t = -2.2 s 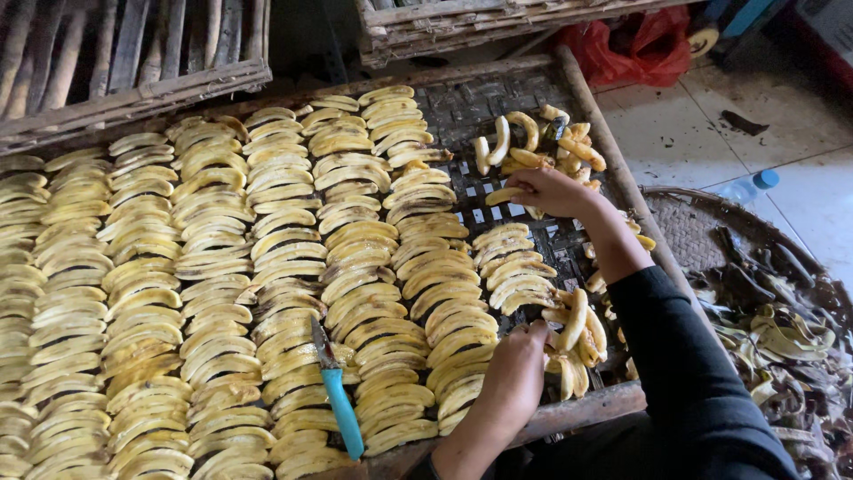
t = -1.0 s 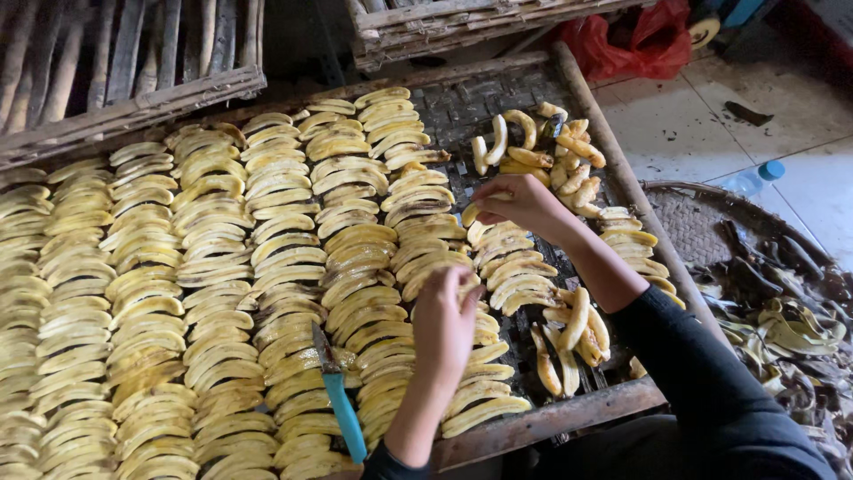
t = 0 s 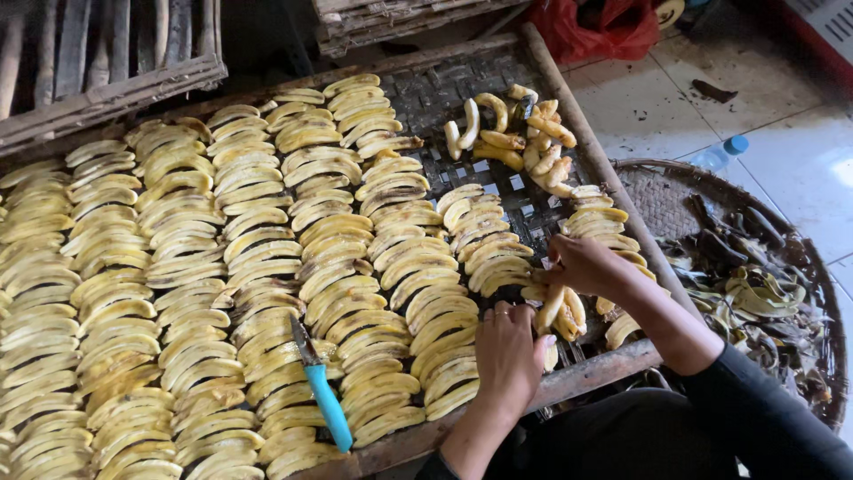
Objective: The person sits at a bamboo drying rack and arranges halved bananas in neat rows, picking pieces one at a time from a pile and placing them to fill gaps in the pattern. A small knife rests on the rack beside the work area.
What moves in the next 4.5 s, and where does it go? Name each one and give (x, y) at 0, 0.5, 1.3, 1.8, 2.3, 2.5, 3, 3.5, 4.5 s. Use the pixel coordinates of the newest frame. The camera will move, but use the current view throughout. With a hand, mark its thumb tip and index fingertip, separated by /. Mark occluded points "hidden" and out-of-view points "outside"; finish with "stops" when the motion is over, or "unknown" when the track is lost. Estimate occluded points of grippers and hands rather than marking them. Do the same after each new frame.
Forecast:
long banana slice: (550, 307) (549, 254) (454, 181) stops
curved banana slice: (574, 307) (574, 307) (574, 307) (574, 307) (572, 307) (575, 309) (588, 243) (513, 297) (510, 299)
left hand: (552, 339)/(526, 315) (556, 357)/(527, 333) (553, 374)/(527, 334) (547, 370)/(524, 329) (534, 361)/(507, 315) (528, 338)/(503, 303) (562, 304)/(545, 293) (581, 351)/(586, 324) (545, 347)/(537, 327)
right hand: (537, 276)/(556, 262) (561, 237)/(557, 235) (472, 169)/(463, 169) (517, 222)/(517, 218) (535, 277)/(544, 253) (548, 258)/(540, 243) (596, 232)/(591, 222) (526, 288)/(528, 276) (530, 279)/(541, 267)

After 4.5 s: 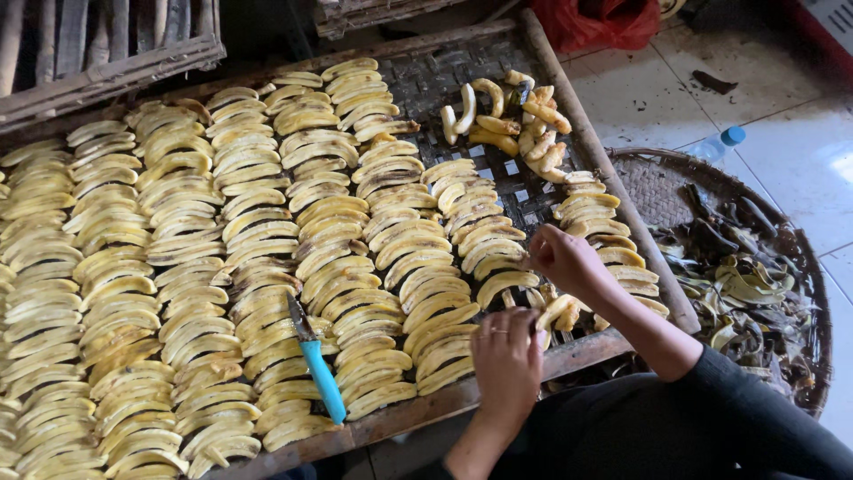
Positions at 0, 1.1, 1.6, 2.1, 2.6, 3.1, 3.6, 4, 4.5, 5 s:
pale banana slice: (553, 312) (553, 312) (562, 310) (526, 273) (504, 305) (510, 314) stops
browned banana slice: (517, 320) (517, 320) (515, 311) (513, 302) (479, 326) (497, 284) (489, 276) (479, 300) (481, 313) (500, 298)
golden banana slice: hidden hidden hidden (551, 346) (551, 346) (529, 308) (530, 309) (512, 308) (515, 304) (524, 314)
left hand: (538, 330)/(530, 310) (514, 308)/(493, 304) (552, 337)/(513, 304) (559, 318)/(546, 293) (503, 328)/(482, 317) (494, 297)/(486, 276) (490, 283)/(478, 270) (483, 318)/(467, 295) (501, 320)/(477, 297) (497, 317)/(483, 292)
right hand: (525, 266)/(537, 254) (534, 291)/(547, 275) (573, 325)/(553, 300) (546, 267)/(540, 255) (514, 287)/(523, 268) (521, 329)/(516, 285) (539, 299)/(539, 282) (524, 300)/(521, 292) (520, 303)/(528, 284) (512, 311)/(514, 298)

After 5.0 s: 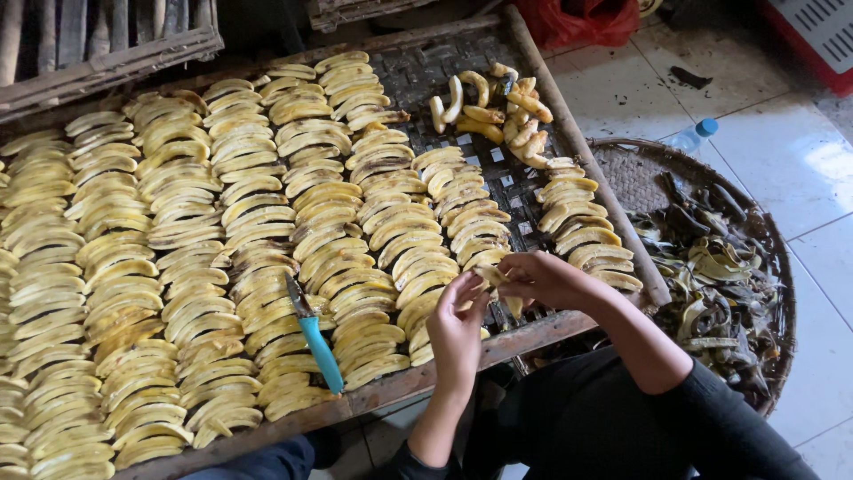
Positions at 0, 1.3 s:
browned banana slice: (488, 277) (511, 300)
left hand: (486, 299)/(472, 276) (495, 315)/(490, 308)
right hand: (500, 295)/(502, 283) (538, 286)/(551, 264)

